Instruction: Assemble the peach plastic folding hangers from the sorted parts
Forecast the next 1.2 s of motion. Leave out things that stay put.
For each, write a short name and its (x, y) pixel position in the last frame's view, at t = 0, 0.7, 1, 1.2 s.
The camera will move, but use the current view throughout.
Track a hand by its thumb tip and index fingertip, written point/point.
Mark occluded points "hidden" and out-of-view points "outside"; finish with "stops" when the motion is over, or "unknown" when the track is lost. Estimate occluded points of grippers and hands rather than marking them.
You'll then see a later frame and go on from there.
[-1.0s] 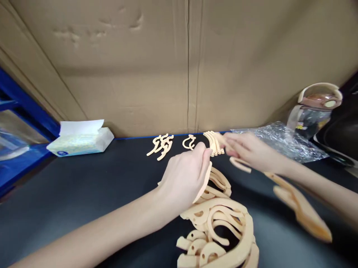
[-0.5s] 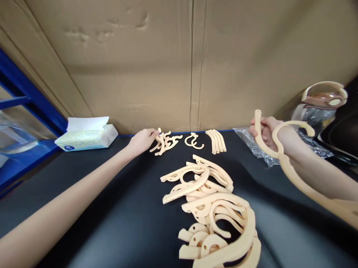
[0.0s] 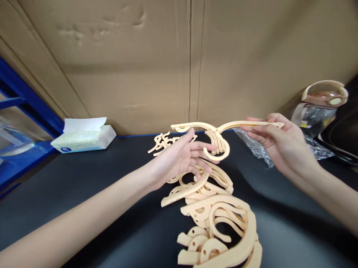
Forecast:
peach folding hanger: (219, 130) (212, 145) (199, 148) (197, 153)
left hand: (197, 131)/(217, 151) (205, 137)/(230, 150) (214, 178)/(234, 159) (202, 177)/(211, 169)
right hand: (254, 128)/(268, 125) (248, 136)/(261, 133) (240, 144)/(253, 146) (233, 153)/(223, 143)

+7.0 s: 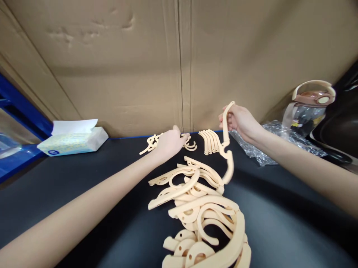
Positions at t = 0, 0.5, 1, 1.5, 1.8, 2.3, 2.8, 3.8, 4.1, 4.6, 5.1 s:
peach folding hanger: (226, 143) (200, 133) (194, 137) (221, 139) (231, 121) (224, 137) (216, 141) stops
peach folding hanger: (185, 173) (185, 173) (185, 173) (185, 173) (185, 173) (185, 173) (185, 173) (180, 175) (178, 169) (218, 149) (237, 140)
peach hanger end clip: hidden (188, 149) (182, 153) (180, 132) (159, 135) hidden hidden hidden hidden hidden hidden
peach hanger end clip: hidden hidden hidden hidden hidden hidden hidden hidden hidden (163, 146) (178, 123)
left hand: (191, 132)/(185, 139) (193, 142)/(194, 145) (189, 140)/(195, 147) (181, 135)/(181, 145) (164, 133)/(161, 137) (170, 181)/(165, 173) (170, 200)/(161, 195) (174, 189)/(167, 183) (173, 182)/(167, 178) (173, 125)/(178, 130) (181, 120)/(181, 134)
right hand: (227, 109)/(225, 109) (221, 131)/(223, 128) (208, 140)/(201, 137) (211, 128)/(209, 136) (228, 120)/(226, 119) (231, 142)/(227, 143) (227, 144)/(217, 145) (177, 173)/(176, 168) (177, 166)/(180, 168) (193, 122)/(193, 124) (205, 114)/(202, 122)

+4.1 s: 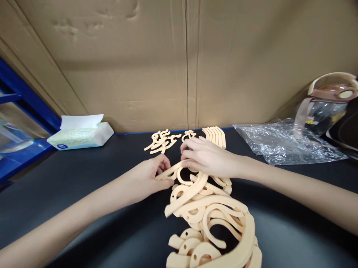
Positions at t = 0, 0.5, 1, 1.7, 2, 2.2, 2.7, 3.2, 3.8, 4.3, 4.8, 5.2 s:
peach folding hanger: (183, 165) (226, 145) (246, 137) (200, 115) (187, 122) (188, 126) (174, 143) (183, 140) (208, 112) (214, 124) (222, 122) (192, 112)
peach hanger end clip: hidden (168, 141) (183, 117) hidden hidden hidden hidden hidden hidden hidden hidden hidden
peach curved hanger arm: hidden hidden hidden hidden hidden hidden (221, 115) (227, 135) (227, 138) stops
peach hanger hook: hidden hidden hidden hidden hidden hidden hidden hidden (182, 124) (193, 121) (191, 135) (190, 141)
left hand: (178, 178)/(171, 174) (178, 120)/(184, 125) (187, 114)/(186, 129) (187, 121)/(196, 135) (190, 137)/(191, 129) (190, 144)/(199, 132) (188, 128)/(183, 139) (188, 122)/(179, 139) (190, 117)/(192, 125) (195, 121)/(192, 135) (193, 123)/(192, 134) (190, 125)/(193, 125)
right hand: (182, 162)/(185, 164) (200, 116)/(199, 118) (211, 108)/(208, 117) (229, 104)/(238, 100) (209, 124)/(209, 115) (206, 127)/(205, 126) (225, 119)/(224, 126) (225, 126)/(230, 132) (207, 113)/(205, 121) (212, 120)/(216, 131) (232, 102)/(233, 102) (211, 119)/(209, 120)

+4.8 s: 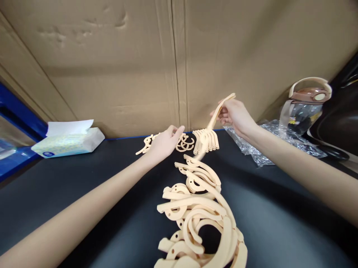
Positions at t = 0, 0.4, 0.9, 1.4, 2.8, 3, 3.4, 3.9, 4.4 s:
peach folding hanger: (211, 125) (182, 117) (190, 129) (221, 120) (213, 140) hidden hidden hidden hidden
peach folding hanger: (218, 208) (218, 208) (218, 208) (218, 208) (218, 181) (216, 175) (222, 155) (229, 145) (225, 120)
peach hanger end clip: hidden (173, 131) (178, 132) (151, 137) hidden hidden hidden hidden hidden
peach hanger end clip: hidden hidden hidden hidden hidden hidden (164, 156) (154, 137) (154, 149)
left hand: (183, 127)/(183, 137) (179, 129)/(183, 128) (181, 129)/(182, 140) (156, 138)/(152, 142) (177, 159)/(177, 166) (178, 147)/(182, 150) (181, 125)/(177, 145) (165, 122)/(159, 133) (159, 123)/(164, 131)
right hand: (219, 105)/(219, 106) (199, 122)/(197, 123) (195, 129)/(196, 138) (220, 121)/(220, 119) (195, 167)/(199, 173) (194, 154)/(198, 159) (196, 129)/(196, 130) (193, 117)/(194, 127) (239, 85)/(234, 83)

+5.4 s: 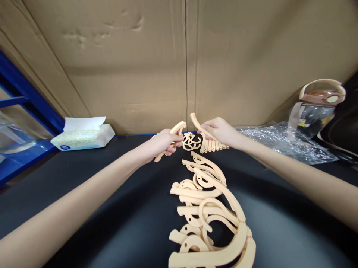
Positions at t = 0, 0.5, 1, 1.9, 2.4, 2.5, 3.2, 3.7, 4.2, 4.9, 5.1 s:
peach folding hanger: (172, 136) (182, 140) (200, 126) (230, 147) (225, 139) (220, 140) (192, 126) (215, 126) (219, 134) hidden hidden
peach curved hanger arm: (201, 128) (203, 138) hidden hidden (204, 140) stops
peach hanger hook: hidden hidden (184, 126) (192, 128) (191, 135) (191, 136) (189, 137) (188, 139) (188, 139) hidden hidden
peach hanger end clip: hidden hidden hidden hidden hidden hidden (178, 142) (176, 135) (161, 144) hidden hidden
left hand: (188, 137)/(181, 139) (180, 128)/(183, 134) (191, 122)/(188, 128) (188, 125)/(193, 133) (193, 131)/(190, 129) (192, 132)/(191, 129) (186, 123)/(188, 130) (184, 117)/(182, 132) (167, 134)/(165, 130) (190, 172)/(185, 172) (200, 174)/(191, 173)
right hand: (204, 125)/(202, 135) (205, 128)/(208, 131) (193, 124)/(196, 130) (205, 125)/(206, 134) (220, 111)/(219, 110) (221, 111)/(222, 109) (201, 130)/(203, 131) (213, 119)/(208, 128) (219, 132)/(217, 133) (206, 173)/(220, 173) (209, 180)/(220, 181)

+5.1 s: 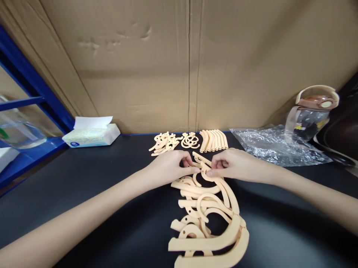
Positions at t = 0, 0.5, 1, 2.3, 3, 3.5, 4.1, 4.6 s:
peach folding hanger: (224, 186) (238, 165) (248, 139) (189, 137) (169, 158) (177, 149) (173, 147) (172, 148)
peach hanger end clip: hidden (188, 155) (176, 131) hidden hidden hidden hidden hidden
peach curved hanger arm: hidden hidden hidden (212, 150) (225, 135) (231, 139) (222, 132) (212, 136)
left hand: (199, 169)/(191, 169) (196, 134)/(194, 148) (177, 126)/(175, 134) (193, 152)/(193, 149) (182, 148)/(183, 157) (180, 149)/(178, 158) (175, 147)/(176, 155) (174, 147)/(177, 155)
right hand: (207, 175)/(218, 177) (208, 142)/(212, 146) (216, 119)/(216, 127) (205, 143)/(199, 137) (223, 126)/(221, 135) (232, 132)/(233, 136) (221, 127)/(222, 130) (210, 127)/(214, 135)

